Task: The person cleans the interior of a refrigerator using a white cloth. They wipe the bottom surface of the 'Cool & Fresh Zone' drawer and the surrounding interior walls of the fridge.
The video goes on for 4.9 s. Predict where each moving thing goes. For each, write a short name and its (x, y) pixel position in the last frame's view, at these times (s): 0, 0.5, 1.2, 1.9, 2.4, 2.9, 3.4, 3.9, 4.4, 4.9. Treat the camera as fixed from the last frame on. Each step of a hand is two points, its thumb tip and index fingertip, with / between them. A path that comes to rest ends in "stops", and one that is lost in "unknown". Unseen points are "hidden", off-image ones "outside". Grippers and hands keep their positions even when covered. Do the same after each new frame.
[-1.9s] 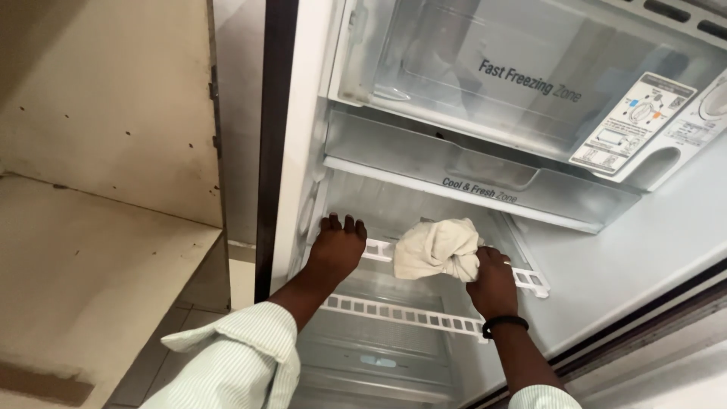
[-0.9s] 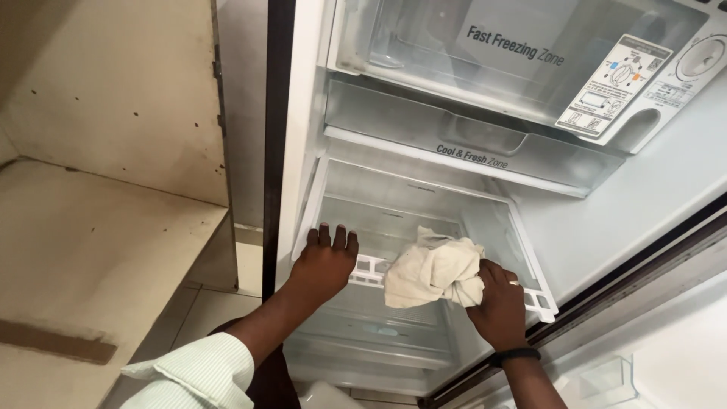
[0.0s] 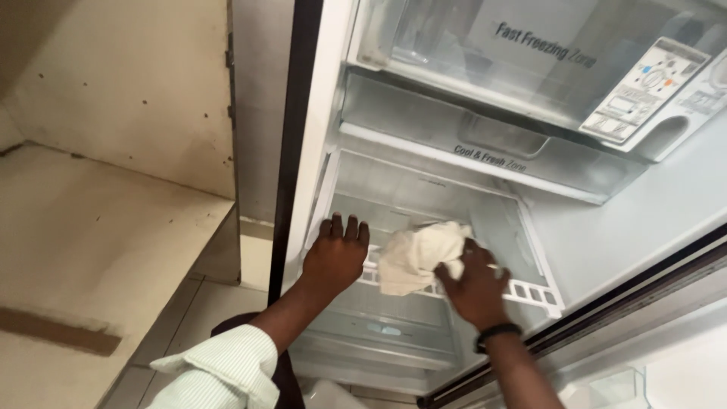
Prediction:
white cloth: (424, 257) (478, 256) (420, 235) (439, 235) (487, 245) (452, 234) (444, 223) (438, 224) (422, 213) (474, 226)
left hand: (352, 246)/(357, 222) (365, 213)/(353, 196) (364, 209)/(358, 186) (363, 211)/(357, 187) (364, 210)/(358, 185) (365, 210)/(358, 184) (364, 210)/(357, 185) (366, 211)/(359, 186) (370, 216)/(355, 185) (372, 219)/(356, 187)
right hand: (437, 271)/(459, 246) (511, 272)/(521, 240) (388, 244)/(403, 217) (405, 236)/(417, 221) (461, 247)/(483, 225) (421, 233)/(443, 213) (440, 219)/(473, 202) (426, 236)/(435, 229) (390, 223)/(410, 196) (439, 234)/(461, 216)

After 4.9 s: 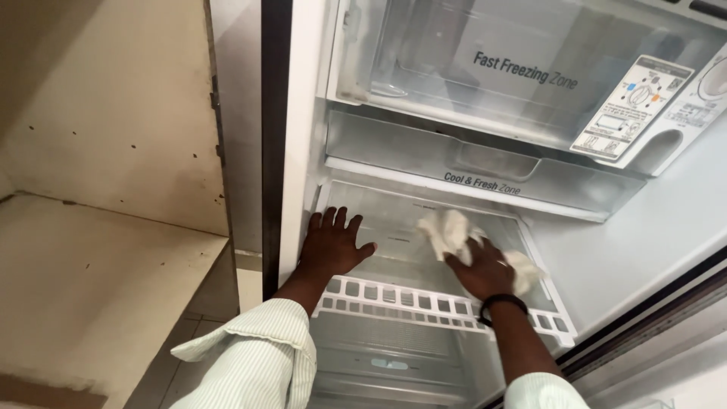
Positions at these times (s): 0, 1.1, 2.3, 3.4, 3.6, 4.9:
white cloth: (477, 247) (426, 251) (435, 244) (446, 263) (500, 273) (435, 262)
right hand: (442, 258)/(463, 237) (392, 271)/(412, 236) (413, 268)/(428, 236) (426, 257)/(442, 248) (471, 263)/(492, 261) (405, 266)/(418, 238)

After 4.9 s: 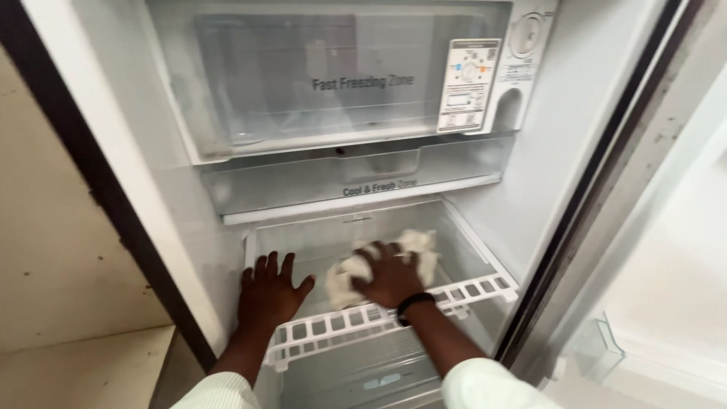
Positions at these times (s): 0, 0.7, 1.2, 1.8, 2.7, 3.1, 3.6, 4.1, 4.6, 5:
white cloth: (381, 268) (422, 259) (422, 258) (368, 264) (362, 263) (436, 242) (362, 259) (398, 252) (361, 222) (286, 248)
left hand: (313, 281)/(290, 252) (310, 261)/(281, 222) (319, 284)/(299, 255) (316, 280)/(298, 252) (317, 285)/(302, 252) (325, 279)/(302, 253) (341, 255)/(326, 234) (325, 291)/(308, 270) (324, 287)/(313, 276) (322, 291)/(313, 277)
right hand: (353, 284)/(358, 251) (396, 273)/(404, 244) (396, 269)/(404, 240) (340, 280)/(344, 248) (338, 280)/(339, 250) (407, 252)/(415, 227) (327, 289)/(326, 253) (374, 264)/(388, 234) (336, 231)/(353, 202) (267, 288)/(269, 237)

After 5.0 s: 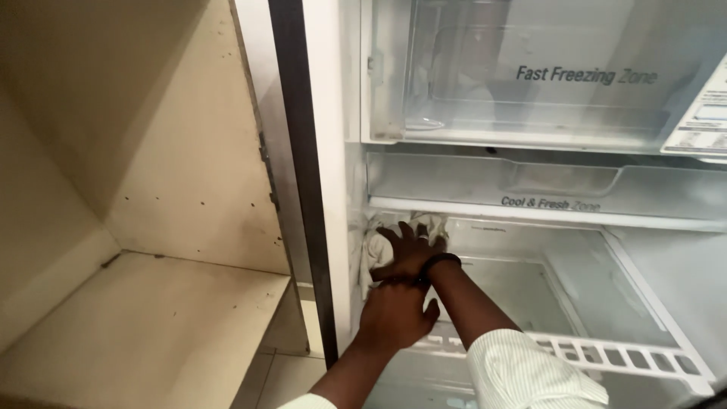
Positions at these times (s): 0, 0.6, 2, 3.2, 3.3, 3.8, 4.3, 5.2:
white cloth: (398, 244) (410, 225) (574, 324) (549, 338) stops
left hand: (432, 306)/(423, 287) (431, 303)/(422, 281) (429, 309)/(410, 271) (430, 298)/(411, 258) stops
right hand: (372, 280)/(382, 227) (374, 217)/(411, 195) (538, 364)/(566, 300) (543, 373)/(562, 320) (556, 372)/(569, 325) (568, 374)/(572, 324) (562, 371)/(571, 325) (558, 370)/(572, 324)

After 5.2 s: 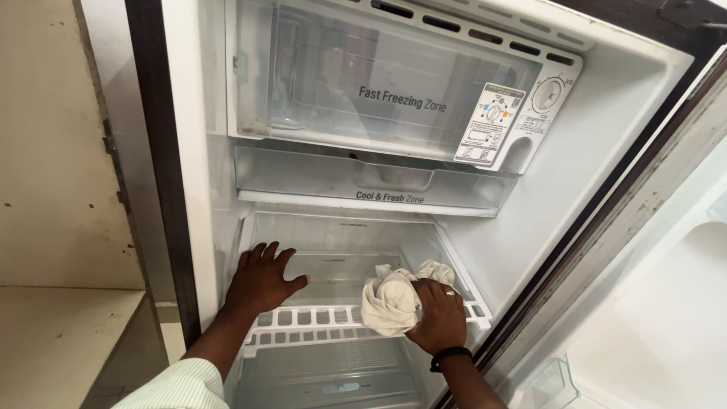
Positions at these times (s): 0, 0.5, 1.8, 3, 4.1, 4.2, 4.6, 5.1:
white cloth: (400, 298) (400, 298) (400, 298) (397, 281) (375, 266) (383, 273) (326, 267) (337, 277)
left hand: (307, 279)/(290, 249) (308, 280)/(290, 249) (308, 280)/(290, 250) (308, 280)/(292, 249) (368, 271)/(348, 233) (391, 297)/(377, 260) (311, 264)/(319, 256) (349, 285)/(342, 256)
right hand: (406, 322)/(414, 284) (405, 322)/(413, 282) (417, 322)/(415, 285) (391, 291)/(401, 270) (411, 284)/(427, 259) (414, 288)/(428, 258) (410, 283)/(425, 257) (410, 281)/(426, 255)

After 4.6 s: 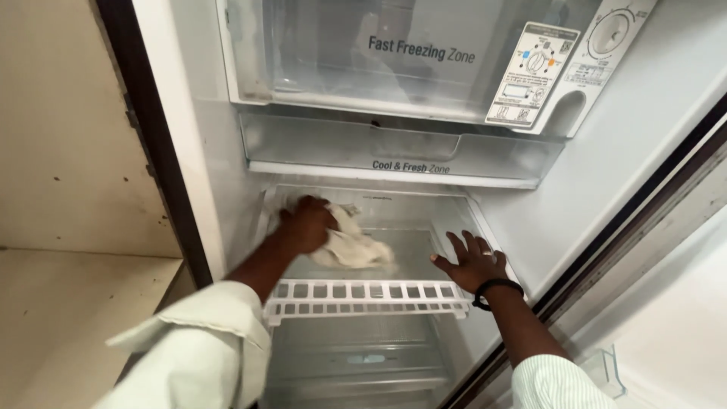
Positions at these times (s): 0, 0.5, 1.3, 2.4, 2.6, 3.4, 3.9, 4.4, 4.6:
white cloth: (345, 241) (354, 251) (360, 247) (349, 239) (409, 260) (347, 260) (339, 258) (364, 254) (376, 254)
left hand: (330, 237)/(339, 229) (366, 259)/(360, 230) (371, 253)/(364, 219) (366, 257)/(348, 218) (406, 283)/(403, 246) (347, 285)/(339, 236) (342, 287)/(325, 231) (376, 285)/(351, 226) (387, 284)/(363, 228)

